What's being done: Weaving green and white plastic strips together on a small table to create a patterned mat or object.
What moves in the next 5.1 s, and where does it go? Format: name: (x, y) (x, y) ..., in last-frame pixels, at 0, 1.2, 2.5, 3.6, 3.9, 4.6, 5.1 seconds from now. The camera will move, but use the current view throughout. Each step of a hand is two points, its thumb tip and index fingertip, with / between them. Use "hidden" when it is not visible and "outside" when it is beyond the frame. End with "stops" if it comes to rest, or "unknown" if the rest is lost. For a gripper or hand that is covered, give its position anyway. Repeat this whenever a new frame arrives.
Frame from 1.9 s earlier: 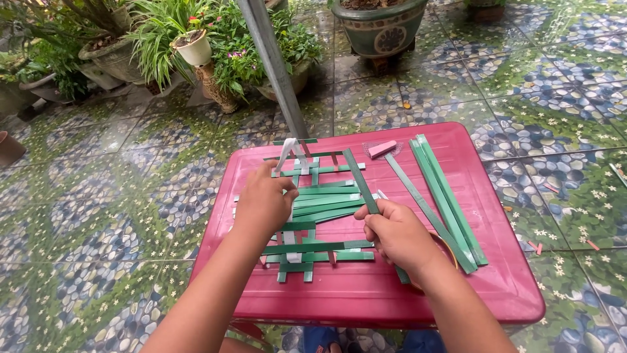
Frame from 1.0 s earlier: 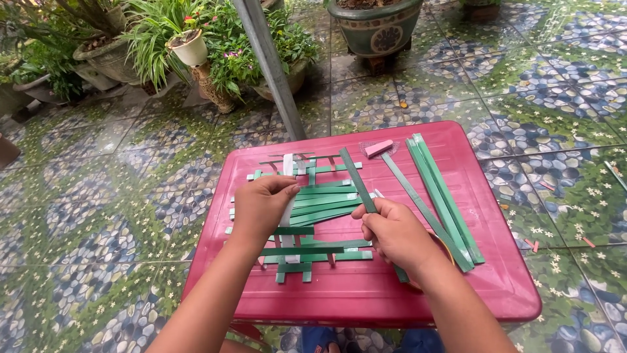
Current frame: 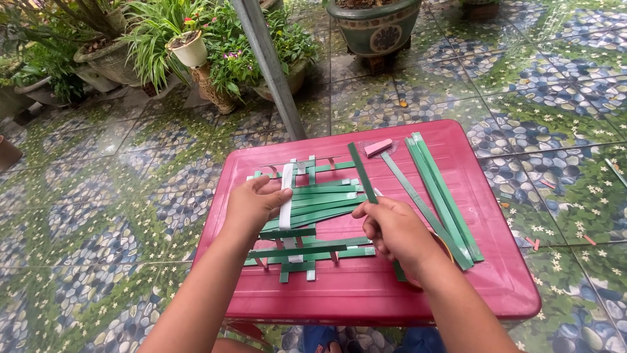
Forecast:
woven green strip frame with white band: (291, 214) (282, 233) (320, 241) (339, 244) stops
single dark green plastic strip: (376, 211) (381, 211) (387, 203) (373, 210) (370, 210) (367, 210) (381, 210)
left hand: (293, 191)/(268, 181) (281, 196)/(281, 195) (322, 204)/(321, 201) (292, 207)/(302, 206) (304, 208)/(314, 214) (327, 217)/(333, 224) (336, 221)/(336, 228)
right hand: (370, 206)/(357, 215) (380, 196)/(358, 215) (378, 223)/(367, 227) (338, 218)/(337, 223) (336, 218)/(334, 222) (334, 218)/(336, 231) (363, 206)/(347, 214)

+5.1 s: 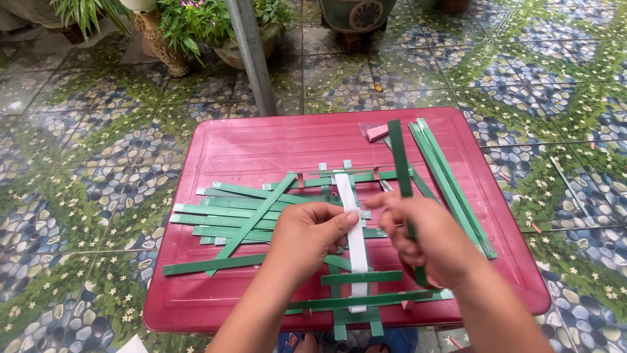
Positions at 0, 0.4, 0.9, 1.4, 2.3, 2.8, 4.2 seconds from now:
single dark green plastic strip: (408, 204) (443, 208) (431, 224) (419, 231) (414, 233) (414, 233) (413, 217)
right hand: (388, 199)/(363, 206) (437, 198)/(422, 214) (427, 228)/(418, 231) (420, 228)/(407, 220) (410, 229)/(402, 217) (408, 225)/(400, 218) (406, 207)/(414, 229)

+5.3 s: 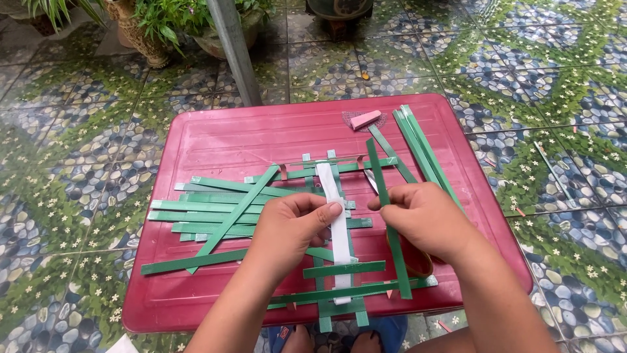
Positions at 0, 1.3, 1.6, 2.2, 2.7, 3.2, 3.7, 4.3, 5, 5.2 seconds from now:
single dark green plastic strip: (388, 217) (414, 214) (413, 216) (414, 215) (428, 208) (420, 216) (416, 217) (409, 219) stops
left hand: (338, 208)/(336, 215) (338, 208)/(334, 215) (338, 209)/(335, 215) (337, 208)/(335, 215) (338, 209)/(335, 215) (338, 209)/(335, 215) (341, 210)/(339, 216) (340, 206)/(340, 206) (334, 207)/(330, 193) (339, 213)/(335, 196)
right hand: (392, 219)/(376, 222) (413, 220)/(409, 223) (409, 216)/(409, 219) (407, 213)/(409, 220) (413, 198)/(410, 212) (409, 204)/(413, 213) (408, 205)/(407, 211) (403, 206)/(400, 208) stops

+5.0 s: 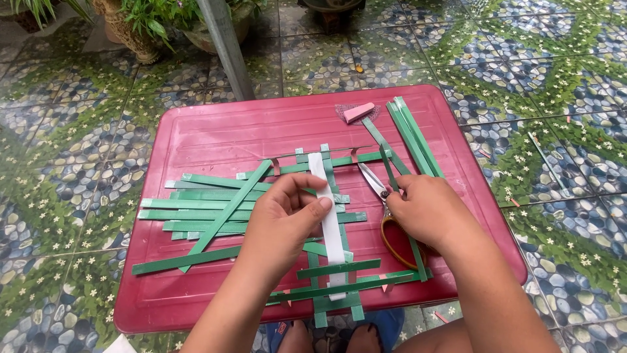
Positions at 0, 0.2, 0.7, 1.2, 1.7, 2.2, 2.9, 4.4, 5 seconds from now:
left hand: (327, 202)/(323, 187) (332, 207)/(329, 190) (336, 213)/(329, 185) (334, 215)/(323, 179) (339, 225)/(323, 167) (339, 223)/(321, 169) (333, 216)/(320, 177) (325, 202)/(318, 193) (326, 201)/(312, 195)
right hand: (397, 197)/(398, 204) (394, 196)/(397, 202) (396, 195)/(398, 199) (396, 194)/(398, 190) (395, 194)/(398, 199) (395, 195)/(396, 199) (395, 195)/(396, 200) (398, 198)/(403, 206) (396, 199)/(393, 192)

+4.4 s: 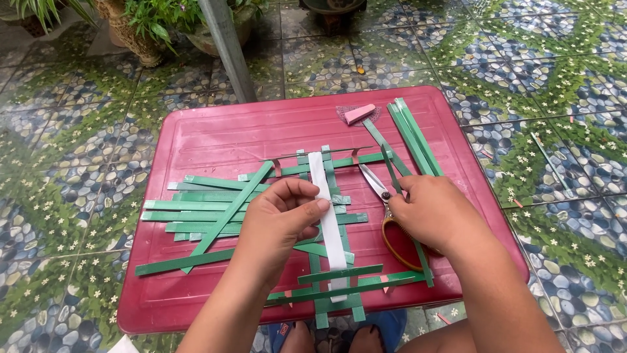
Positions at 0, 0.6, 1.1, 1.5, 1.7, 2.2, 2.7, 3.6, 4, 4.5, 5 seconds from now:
right hand: (399, 199)/(404, 207) (397, 201)/(394, 194) (397, 198)/(396, 191) (395, 198)/(396, 195) (396, 197)/(396, 194) (397, 197)/(398, 198) stops

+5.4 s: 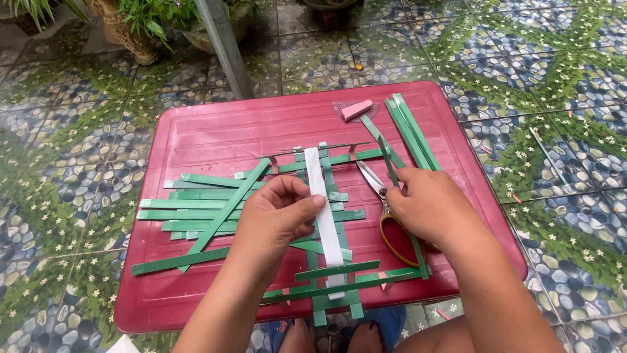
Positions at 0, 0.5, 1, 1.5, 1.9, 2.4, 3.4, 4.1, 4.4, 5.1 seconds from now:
single dark green plastic strip: (403, 205) (418, 181) (394, 165) (396, 164) (400, 162) (462, 167) (428, 237) (401, 247) (426, 242) (423, 244)
right hand: (395, 192)/(396, 194) (406, 179)/(391, 165) (381, 173)/(365, 154) (382, 164)/(363, 143) (388, 165)/(365, 138) (451, 169)/(420, 145) (412, 266)/(425, 274) (394, 290)/(404, 278) (413, 268)/(399, 280) (418, 266)/(390, 284)

